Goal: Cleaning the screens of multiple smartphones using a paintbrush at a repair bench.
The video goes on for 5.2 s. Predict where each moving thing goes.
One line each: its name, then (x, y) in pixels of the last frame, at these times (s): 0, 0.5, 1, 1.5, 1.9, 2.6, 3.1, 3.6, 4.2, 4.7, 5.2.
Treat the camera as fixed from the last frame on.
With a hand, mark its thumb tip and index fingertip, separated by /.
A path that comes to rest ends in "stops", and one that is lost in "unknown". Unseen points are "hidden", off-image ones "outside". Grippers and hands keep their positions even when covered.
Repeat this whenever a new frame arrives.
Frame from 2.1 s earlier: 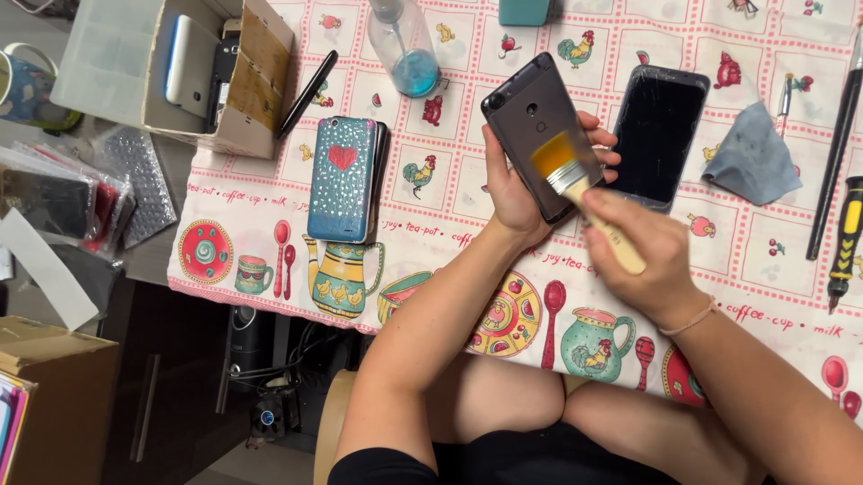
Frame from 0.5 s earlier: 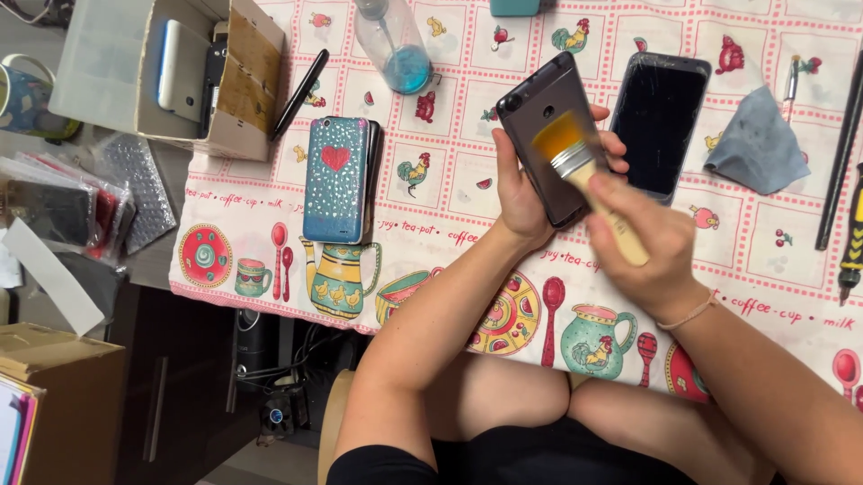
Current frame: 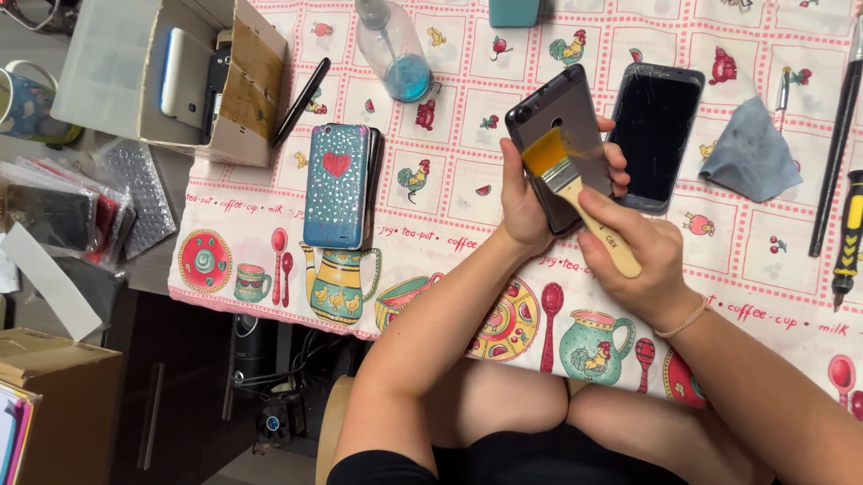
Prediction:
gray smartphone with cracked black screen: (562, 147) (563, 148) (569, 148) (575, 158) (573, 154) (585, 158) (593, 162) (580, 157) (565, 141) (489, 116) (493, 114)
wooden paintbrush with yellow bristles: (578, 201) (588, 194) (584, 198) (614, 188) (601, 190) (601, 194) (610, 196) (686, 156) (681, 152) (606, 208) (586, 209)
left hand: (497, 141)/(610, 123) (506, 142)/(611, 130) (516, 146)/(618, 131) (521, 157)/(619, 134) (522, 157)/(621, 136) (536, 158)/(633, 139) (548, 164)/(637, 142) (527, 141)/(628, 136) (489, 148)/(599, 107) (427, 119)/(521, 77) (434, 117)/(527, 82)
right hand: (592, 230)/(592, 194) (598, 223)/(605, 187) (591, 225)/(599, 192) (608, 224)/(620, 188) (608, 221)/(620, 186) (602, 225)/(614, 193) (609, 228)/(621, 195) (679, 192)/(696, 150) (640, 186)/(658, 177) (613, 230)/(612, 195) (591, 237)/(585, 209)

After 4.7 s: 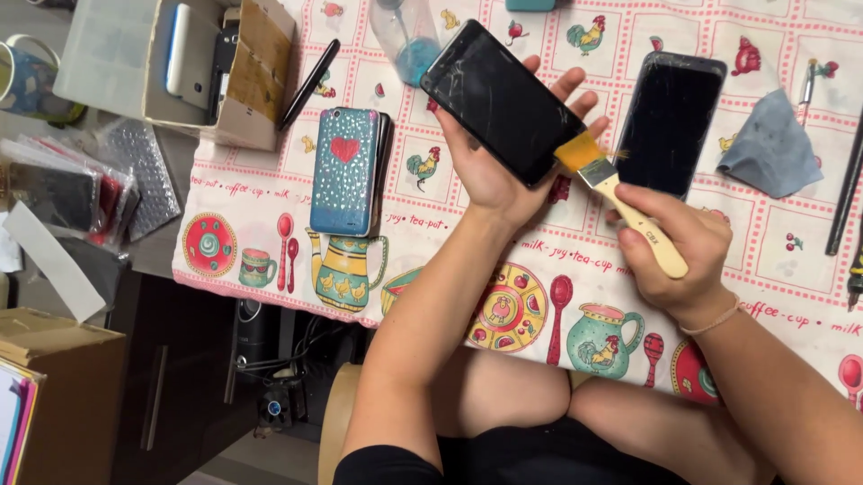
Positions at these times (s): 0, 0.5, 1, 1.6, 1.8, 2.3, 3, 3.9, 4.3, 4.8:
gray smartphone with cracked black screen: (503, 104) (507, 102) (515, 108) (529, 104) (530, 111) (535, 115) (541, 115) (550, 117) (560, 118) (564, 123)
wooden paintbrush with yellow bristles: (620, 201) (599, 202) (599, 194) (579, 216) (596, 196) (601, 185) (600, 179) (605, 169) (583, 184) (605, 172)
left hand: (439, 106)/(538, 64) (446, 104)/(544, 69) (459, 109)/(569, 79) (463, 109)/(575, 84) (464, 106)/(575, 95) (471, 112)/(590, 91) (476, 114)/(592, 96) (483, 116)/(603, 101) (492, 116)/(617, 105) (494, 122)/(621, 112)
right hand: (628, 224)/(627, 188) (604, 231)/(599, 202) (607, 220)/(598, 192) (587, 233)/(577, 207) (595, 226)/(590, 198) (606, 212)/(600, 184) (596, 218)/(594, 176) (597, 211)/(601, 165) (572, 233)/(578, 178) (589, 220)/(600, 168)

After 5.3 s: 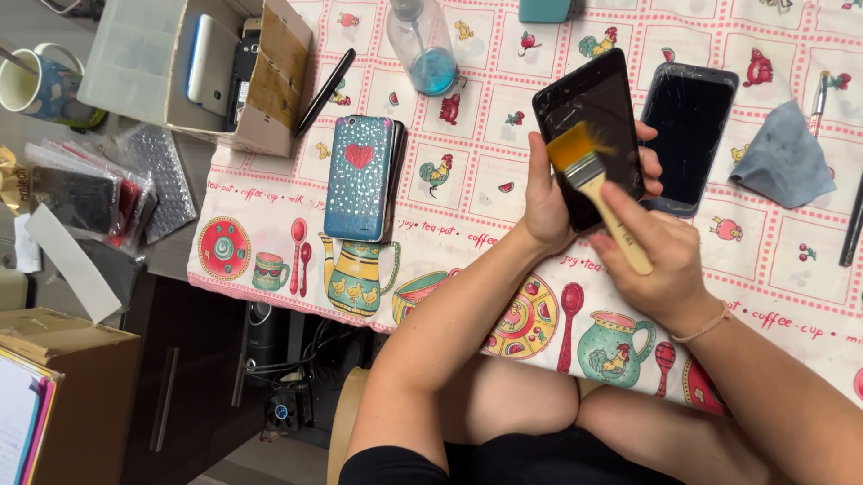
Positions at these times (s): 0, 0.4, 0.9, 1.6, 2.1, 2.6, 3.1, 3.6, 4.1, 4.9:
gray smartphone with cracked black screen: (589, 137) (597, 142) (606, 146) (617, 150) (619, 153) (629, 168) (587, 187) (587, 153) (553, 141) (549, 143)
wooden paintbrush with yellow bristles: (600, 195) (619, 186) (641, 176) (619, 190) (627, 181) (666, 164) (686, 173) (601, 235) (648, 225) (629, 224)
left hand: (531, 134)/(649, 137) (533, 132)/(654, 134) (541, 139)/(660, 137) (550, 149)/(665, 145) (561, 147)/(660, 145) (582, 154)/(659, 156) (616, 128)/(601, 189) (592, 123)/(601, 106) (516, 103)/(594, 99) (488, 118)/(588, 91)
right hand: (599, 233)/(614, 185) (602, 233)/(615, 183) (624, 227)/(646, 176) (619, 234)/(638, 182) (619, 224)/(646, 172) (650, 212)/(682, 162) (687, 210)/(690, 175) (619, 254)/(604, 236) (647, 259)/(638, 233) (640, 247)/(630, 229)

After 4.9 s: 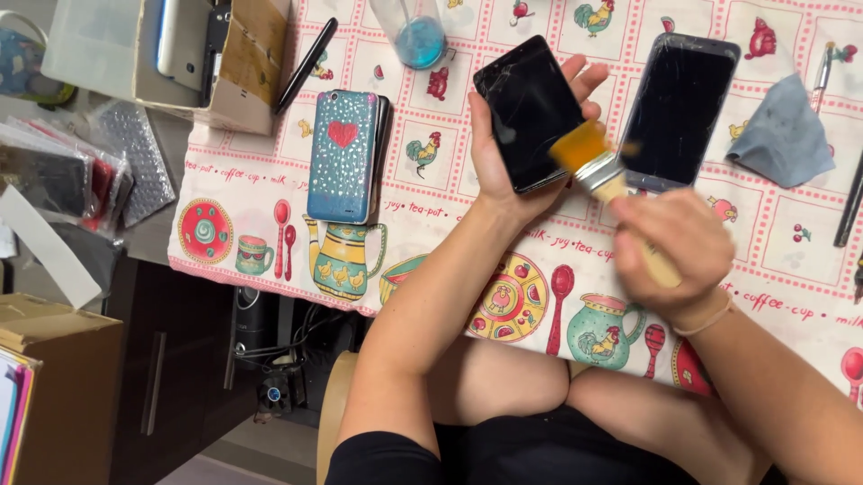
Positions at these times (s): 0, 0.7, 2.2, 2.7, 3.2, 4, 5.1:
gray smartphone with cracked black screen: (533, 115) (573, 123) (609, 117) (398, 115) (326, 159) (339, 153) (339, 153)
wooden paintbrush with yellow bristles: (618, 201) (659, 221) (713, 146) hidden hidden (709, 107) (624, 164)
blue-gray smartphone with rounded corners: (677, 115) (677, 115) (677, 115) (677, 115) (677, 115) (631, 92) (550, 65)
left hand: (473, 90)/(578, 60) (561, 94)/(570, 90) (591, 137)/(607, 108) (416, 113)/(402, 83) (357, 121)/(338, 94) (575, 64)/(637, 85) (488, 54)/(589, 8)
right hand: (628, 225)/(618, 206) (677, 239)/(657, 215) (707, 190)/(707, 153) (750, 160)/(734, 185) unknown

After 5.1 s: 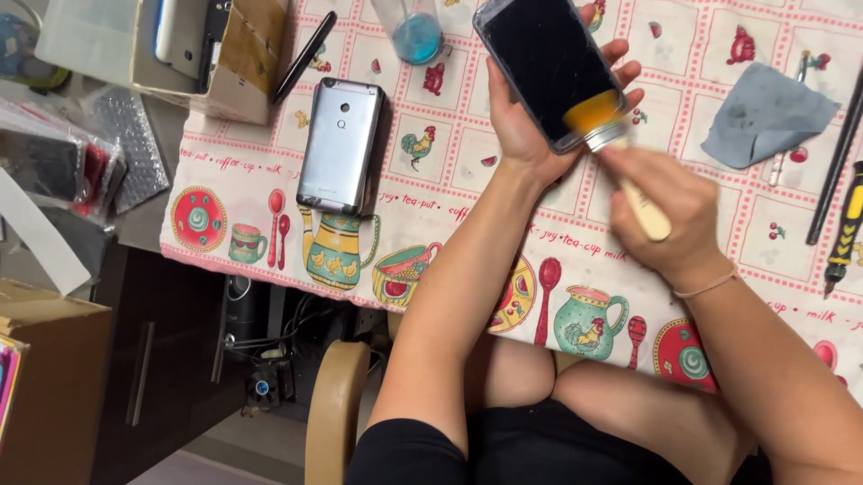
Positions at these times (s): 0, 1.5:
blue-gray smartphone with rounded corners: (550, 65) (582, 68)
left hand: (490, 52)/(590, 11) (527, 52)/(643, 58)
right hand: (615, 193)/(601, 160) (627, 184)/(612, 146)

